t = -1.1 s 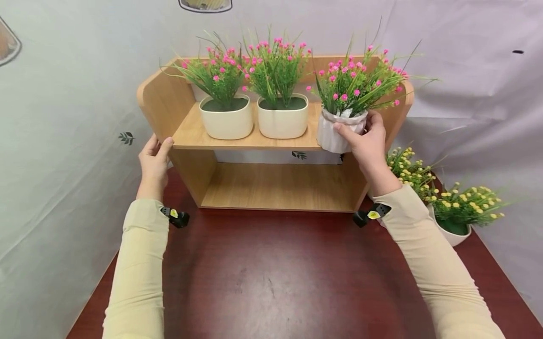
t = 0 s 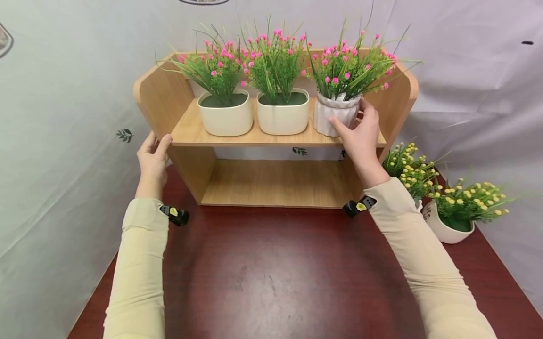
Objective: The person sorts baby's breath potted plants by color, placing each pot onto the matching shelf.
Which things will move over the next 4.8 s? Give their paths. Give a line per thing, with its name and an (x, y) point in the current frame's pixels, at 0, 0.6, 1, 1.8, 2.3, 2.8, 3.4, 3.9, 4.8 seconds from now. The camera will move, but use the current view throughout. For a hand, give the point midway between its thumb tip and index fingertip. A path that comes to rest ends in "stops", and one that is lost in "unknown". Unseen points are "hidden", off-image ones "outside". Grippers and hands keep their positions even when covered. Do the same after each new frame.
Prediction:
yellow flowers in white ribbed pot: (412, 191) (412, 191) (412, 191) (406, 197) (404, 198) (405, 199) (404, 201) (396, 214) (377, 220)
right hand: (343, 106) (352, 139) (363, 164) (391, 201) (402, 211) (409, 206) (408, 208) (400, 221) (382, 230)

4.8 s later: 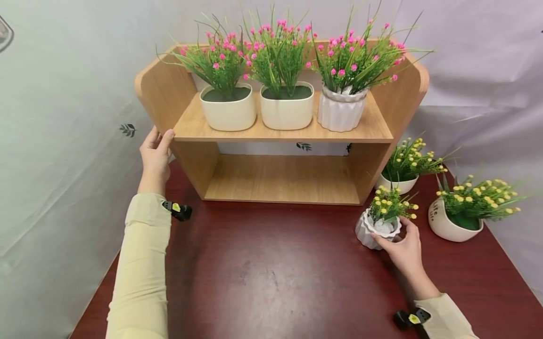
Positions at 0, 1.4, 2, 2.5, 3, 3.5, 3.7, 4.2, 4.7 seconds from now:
yellow flowers in white ribbed pot: (383, 218) (327, 195) (304, 185) (292, 185) (282, 184) (270, 182) (265, 181) (252, 179) (242, 178)
right hand: (387, 228) (329, 204) (305, 192) (293, 191) (283, 190) (271, 187) (266, 186) (253, 184) (247, 185)

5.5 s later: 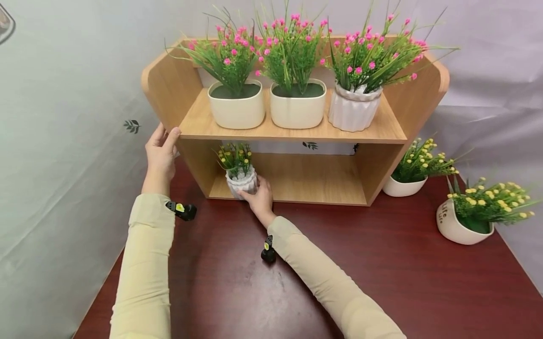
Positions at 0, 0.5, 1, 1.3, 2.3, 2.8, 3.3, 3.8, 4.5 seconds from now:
right hand: (241, 184) (239, 181) (242, 183) (247, 186) (296, 205) (335, 218) (383, 223) (441, 231) (507, 234)

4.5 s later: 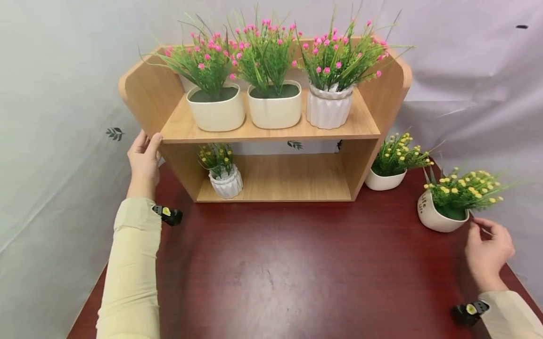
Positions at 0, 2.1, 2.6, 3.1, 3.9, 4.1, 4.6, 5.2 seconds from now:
yellow flowers in cream oval pot with lettering: (451, 201) hidden (423, 202) (418, 201) (415, 202) (413, 202) (405, 204) (388, 206)

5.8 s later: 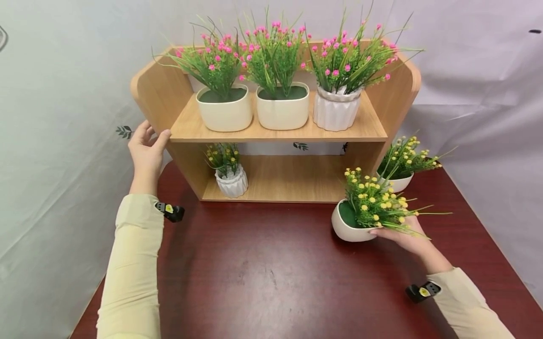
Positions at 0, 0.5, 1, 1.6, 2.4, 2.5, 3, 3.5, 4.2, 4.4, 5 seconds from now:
yellow flowers in cream oval pot with lettering: (366, 209) (341, 202) (323, 190) (300, 183) (277, 175) (275, 175) (271, 173) stops
right hand: (373, 223) (348, 213) (329, 200) (305, 192) (283, 183) (281, 182) (276, 183) (274, 186) (297, 190) (306, 197) (346, 198)

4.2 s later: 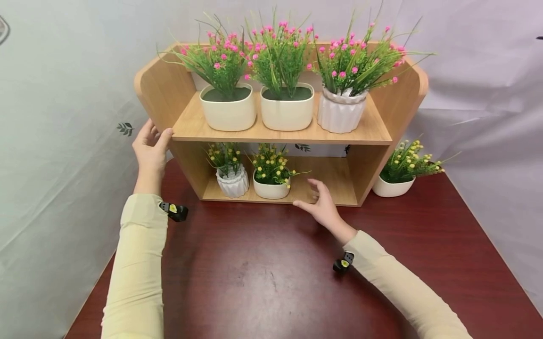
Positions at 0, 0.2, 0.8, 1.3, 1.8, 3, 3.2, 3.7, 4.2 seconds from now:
right hand: (299, 192) (308, 199) (349, 201) (384, 200) (408, 195) (402, 183) (403, 185) (399, 184) (398, 193)

